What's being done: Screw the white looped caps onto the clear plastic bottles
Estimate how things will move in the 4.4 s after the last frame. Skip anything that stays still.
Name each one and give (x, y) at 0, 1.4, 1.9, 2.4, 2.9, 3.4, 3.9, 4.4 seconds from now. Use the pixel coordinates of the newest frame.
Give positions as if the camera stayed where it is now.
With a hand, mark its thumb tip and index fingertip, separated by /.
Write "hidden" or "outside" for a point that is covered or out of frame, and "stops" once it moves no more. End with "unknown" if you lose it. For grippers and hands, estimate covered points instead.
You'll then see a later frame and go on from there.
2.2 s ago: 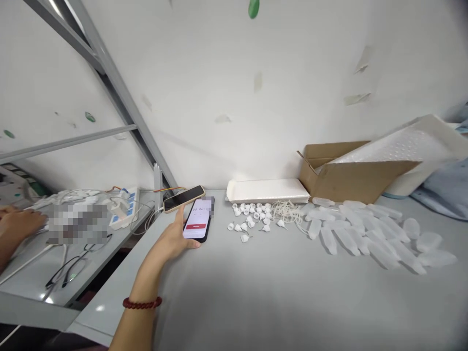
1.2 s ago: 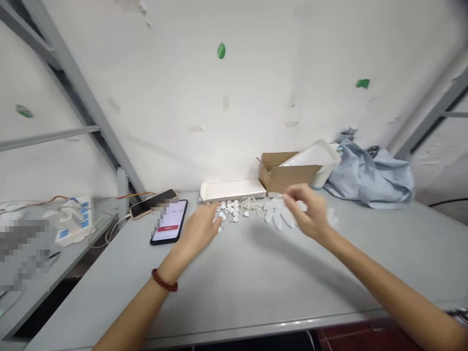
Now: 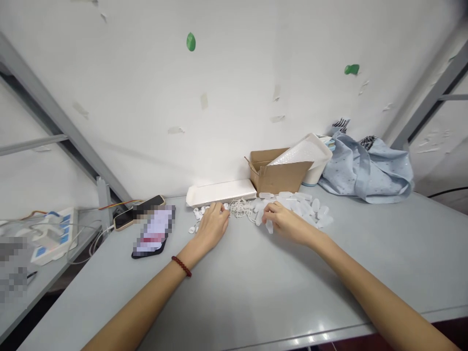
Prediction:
clear plastic bottle: (269, 225) (239, 246) (241, 245) (242, 243) (241, 243) (243, 243) (244, 237) (241, 239)
thin white loop cord: hidden (233, 230) (236, 227) (239, 225) (239, 223) (235, 224) (244, 218) (239, 221)
small white cap: hidden (197, 238) (197, 238) (197, 238) (197, 238) (197, 238) (209, 243) (209, 227)
left hand: (226, 217)/(230, 219) (229, 239)/(234, 240) (232, 243)/(241, 242) (229, 244)/(238, 241) (232, 243)/(238, 233) (232, 247)/(243, 240) (210, 246)/(211, 248) (211, 229)/(208, 234)
right hand: (281, 223)/(264, 225) (241, 255)/(233, 240) (242, 250)/(236, 239) (243, 245)/(242, 237) (242, 244)/(241, 236) (243, 244)/(242, 234) (245, 239)/(246, 233) (243, 240)/(242, 234)

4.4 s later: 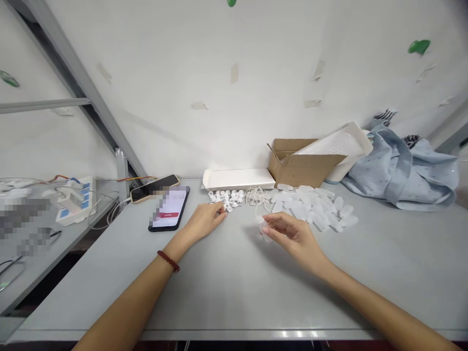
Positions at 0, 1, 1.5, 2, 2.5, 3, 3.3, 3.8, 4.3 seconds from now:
clear plastic bottle: (263, 226) (250, 229) (214, 237) stops
thin white loop cord: hidden hidden hidden hidden hidden hidden hidden (242, 183) (254, 192)
left hand: (225, 213)/(222, 217) (254, 238)/(254, 216) (218, 250)/(219, 226) (229, 221)/(228, 209) (250, 198)/(253, 196) (245, 191)/(246, 193) (238, 186)/(240, 189) (244, 176)/(246, 178) (251, 190)/(252, 192)
right hand: (264, 228)/(261, 222) (259, 229)/(259, 224) (275, 209)/(275, 212) (287, 202)/(282, 204) (285, 209)/(270, 207) (280, 211)/(267, 208) (279, 212)/(269, 208) stops

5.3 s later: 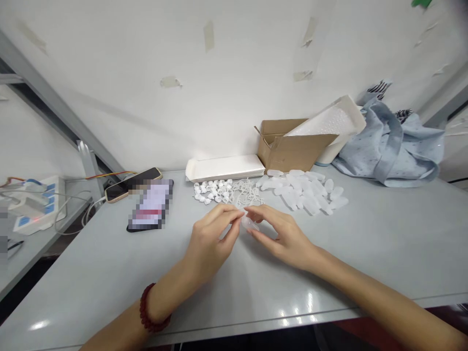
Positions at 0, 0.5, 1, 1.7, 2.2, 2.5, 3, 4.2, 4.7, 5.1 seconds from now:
clear plastic bottle: (249, 224) (251, 223) (253, 222) (250, 225) (245, 228) (244, 227) (208, 229) hidden hidden hidden
left hand: (237, 219)/(248, 218) (240, 227)/(253, 215) (243, 230)/(256, 215) (248, 234)/(254, 214) (244, 235)/(249, 219) (242, 233)/(247, 220) (212, 238)/(215, 220) (232, 229)/(233, 218) (236, 225)/(239, 221) (222, 217)/(233, 218)
right hand: (252, 230)/(241, 210) (251, 226)/(244, 212) (255, 219)/(249, 210) (253, 222)/(244, 212) (246, 232)/(242, 218) (246, 231)/(241, 220) (256, 210)/(249, 222) (263, 201)/(259, 210) (274, 196)/(265, 193) (277, 197)/(267, 193)

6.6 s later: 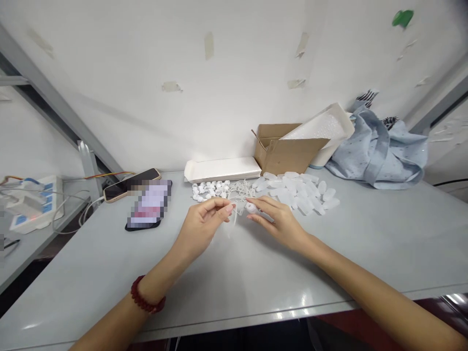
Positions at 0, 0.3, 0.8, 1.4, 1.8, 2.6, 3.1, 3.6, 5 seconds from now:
clear plastic bottle: (256, 211) (248, 218) (246, 220) (245, 222) stops
thin white loop cord: (235, 214) (229, 223) (226, 220) (231, 226) (226, 224) (228, 215) (233, 216) hidden (234, 206)
left hand: (234, 206)/(235, 211) (240, 213)/(242, 219) (241, 216)/(236, 230) (240, 217)/(243, 220) (237, 213)/(238, 226) (240, 216)/(240, 217) (243, 222)/(242, 220) stops
right hand: (250, 215)/(243, 202) (247, 224)/(238, 210) (247, 225)/(237, 213) (246, 229)/(239, 214) (247, 231)/(237, 214) (247, 231)/(241, 212) (246, 233)/(245, 218) (247, 232)/(245, 221) (247, 227)/(240, 213)

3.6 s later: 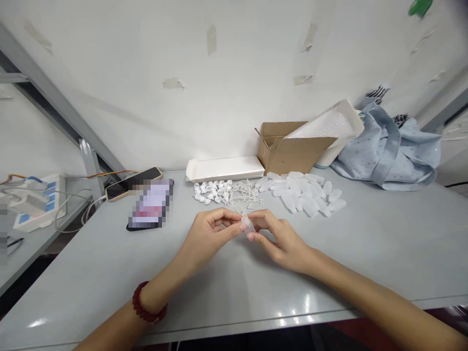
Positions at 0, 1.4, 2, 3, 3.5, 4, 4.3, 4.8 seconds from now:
clear plastic bottle: (248, 226) (247, 226) (252, 230) (232, 231) (219, 232) (218, 234) stops
left hand: (247, 225)/(244, 224) (247, 223)/(244, 222) (246, 222)/(247, 230) (235, 245)/(238, 218) (225, 245)/(224, 221) (221, 248)/(222, 223) (229, 241)/(225, 219) (247, 229)/(245, 222)
right hand: (250, 235)/(248, 222) (251, 229)/(243, 215) (251, 226)/(249, 225) (248, 231)/(239, 220) (254, 217)/(250, 213) (255, 216)/(252, 213) (261, 207)/(257, 205) (277, 193)/(266, 185)

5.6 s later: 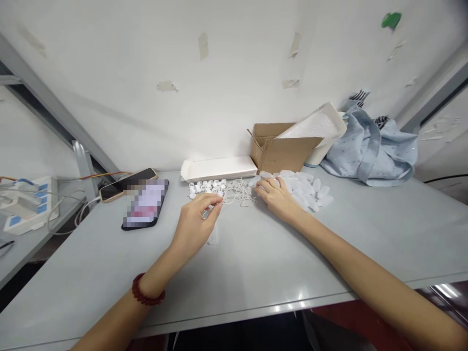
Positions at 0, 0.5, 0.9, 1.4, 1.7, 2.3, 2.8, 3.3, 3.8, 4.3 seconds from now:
clear plastic bottle: (256, 182) (255, 197) (238, 210) (240, 213) (242, 215) (243, 216) (243, 220) (230, 226) (220, 231) (219, 231)
thin white loop cord: (225, 202) (229, 201) (228, 202) (232, 197) (233, 203) (236, 206) hidden hidden hidden hidden
left hand: (221, 204)/(226, 205) (227, 208)/(226, 200) (228, 210)/(236, 208) (228, 213)/(240, 212) (226, 216)/(240, 216) (229, 217)/(242, 212) (243, 230)/(242, 210) (228, 236)/(234, 215) (216, 239)/(224, 223) (217, 240)/(224, 227)
right hand: (268, 192)/(255, 192) (252, 201)/(241, 190) (240, 217)/(229, 202) (243, 216)/(235, 208) (244, 215)/(237, 207) (245, 215)/(240, 207) (242, 214)/(244, 211) (240, 219)/(239, 214) (237, 228)/(230, 224) (235, 233)/(227, 226)

